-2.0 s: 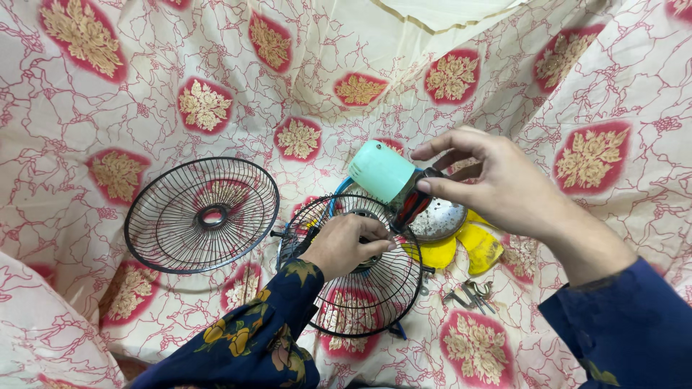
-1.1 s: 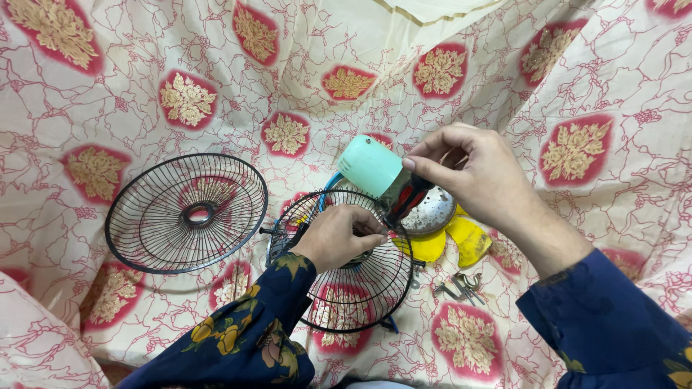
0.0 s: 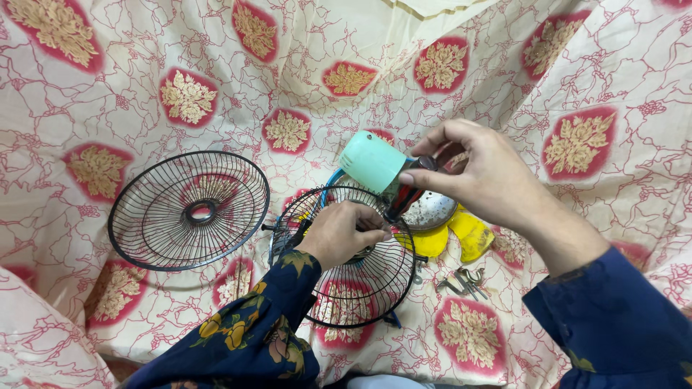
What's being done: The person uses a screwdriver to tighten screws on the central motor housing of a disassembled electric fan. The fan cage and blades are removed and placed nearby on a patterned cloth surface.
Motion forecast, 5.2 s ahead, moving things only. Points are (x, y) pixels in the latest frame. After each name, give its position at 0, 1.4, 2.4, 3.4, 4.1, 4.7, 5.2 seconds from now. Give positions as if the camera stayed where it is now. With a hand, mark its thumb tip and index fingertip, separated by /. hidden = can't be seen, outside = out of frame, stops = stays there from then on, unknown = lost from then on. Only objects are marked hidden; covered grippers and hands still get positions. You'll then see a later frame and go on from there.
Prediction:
right hand: (412, 182)/(423, 160) (403, 164)/(415, 155) (407, 164)/(416, 156) (419, 172)/(417, 159) (408, 165)/(415, 157) (408, 168)/(420, 155) (402, 165)/(417, 153)

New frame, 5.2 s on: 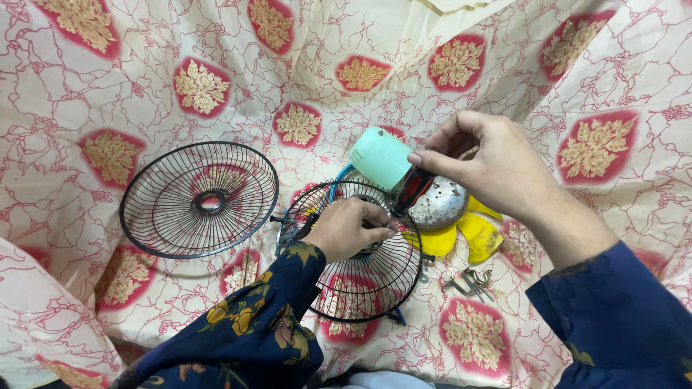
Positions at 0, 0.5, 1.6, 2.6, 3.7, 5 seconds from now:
red and black screwdriver: (407, 198) (408, 198) (409, 197) (411, 197) (431, 194) (442, 177)
left hand: (390, 235)/(387, 228) (389, 236)/(388, 229) (391, 233)/(388, 227) (394, 232)/(394, 228) (405, 232)/(398, 226) (400, 229)/(392, 222)
right hand: (418, 160)/(433, 149) (422, 158)/(435, 152) (426, 158)/(439, 149) (421, 160)/(431, 146) (444, 172)/(446, 153) (457, 165)/(443, 146)

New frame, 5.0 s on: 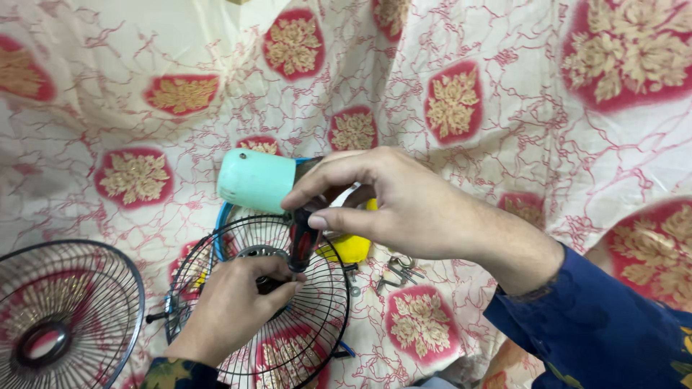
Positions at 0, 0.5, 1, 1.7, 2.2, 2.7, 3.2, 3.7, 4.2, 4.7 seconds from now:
red and black screwdriver: (301, 249) (291, 255) (272, 265) (274, 277) (290, 263) (295, 263) (313, 257) (304, 260) (291, 271) (275, 281)
left hand: (301, 284)/(292, 277) (294, 290)/(299, 281) (298, 288)/(294, 281) (294, 290)/(287, 282) (294, 291)/(291, 280) (293, 306)/(282, 255) (289, 314)/(266, 252) (286, 315)/(265, 251) (293, 311)/(229, 247) (294, 310)/(210, 268)
right hand: (310, 229)/(287, 207) (304, 223)/(282, 210) (258, 241)/(249, 211) (271, 249)/(249, 224) (270, 237)/(286, 207) (269, 226)/(294, 207) (314, 231)/(316, 209) (286, 223)/(317, 210) (284, 243)/(308, 221) (283, 258)/(252, 236)

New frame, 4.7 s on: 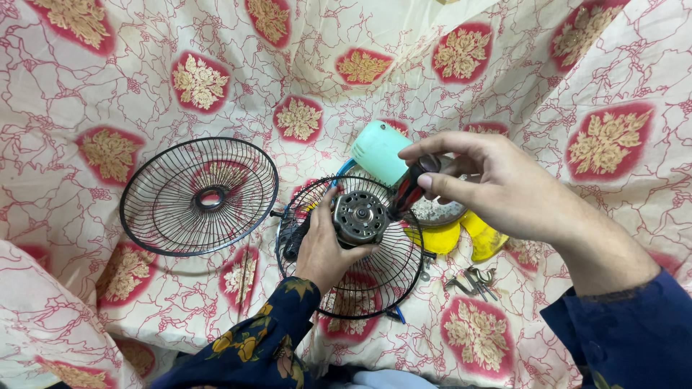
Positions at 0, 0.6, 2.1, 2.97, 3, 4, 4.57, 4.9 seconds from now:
red and black screwdriver: (403, 200) (403, 200) (404, 202) (403, 196) (401, 196) (417, 203) (498, 222) (521, 261)
right hand: (420, 184)/(400, 161) (424, 174)/(405, 166) (404, 170)/(433, 168) (410, 164)/(406, 161) (413, 164)/(403, 161) (413, 189)/(440, 171) (529, 245)/(510, 239) (505, 280)/(503, 270)

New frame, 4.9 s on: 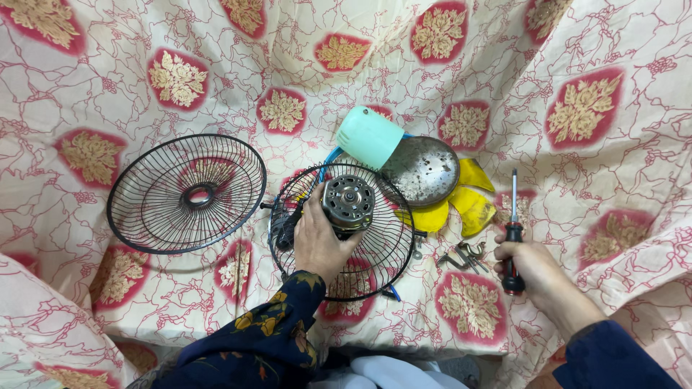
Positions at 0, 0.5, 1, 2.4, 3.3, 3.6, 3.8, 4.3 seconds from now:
red and black screwdriver: (514, 233) (510, 240) (488, 239) (390, 148) (382, 154) (385, 155) (371, 156) (365, 124)
left hand: (365, 232)/(319, 183) (364, 239)/(320, 183) (369, 240)/(318, 184) (319, 169)/(318, 163) (326, 181)/(330, 182) (317, 179)/(322, 169) (306, 177)/(307, 153) (320, 191)/(329, 164)
right hand: (499, 253)/(496, 244) (491, 267)/(499, 260) (476, 269)/(486, 264) (367, 172)/(379, 170) (362, 178)/(375, 177) (373, 165)/(382, 175) (379, 174)/(374, 158) (366, 113)/(381, 83)

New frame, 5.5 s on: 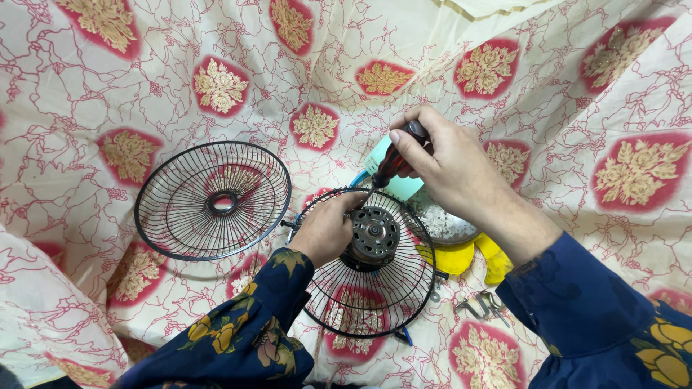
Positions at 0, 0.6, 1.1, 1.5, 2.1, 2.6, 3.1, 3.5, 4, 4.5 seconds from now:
red and black screwdriver: (386, 173) (387, 173) (391, 172) (384, 170) (377, 166) (377, 172) (379, 169) (371, 166) (368, 165) (375, 163)
left hand: (344, 219)/(362, 196) (344, 216)/(360, 195) (373, 207)/(366, 196) (373, 196)/(371, 183) (371, 190)/(364, 185) (374, 193)/(372, 186) (372, 192)/(371, 183) (371, 190)/(364, 178) (371, 187)/(360, 185) (373, 189)/(368, 185)
right hand: (395, 135)/(400, 132) (392, 141)/(387, 131) (390, 125)/(407, 141) (394, 144)/(395, 130) (386, 137)/(407, 130) (381, 131)/(408, 128) (384, 128)/(410, 132) (379, 140)/(392, 126) (370, 128)/(387, 117) (374, 125)/(391, 113)

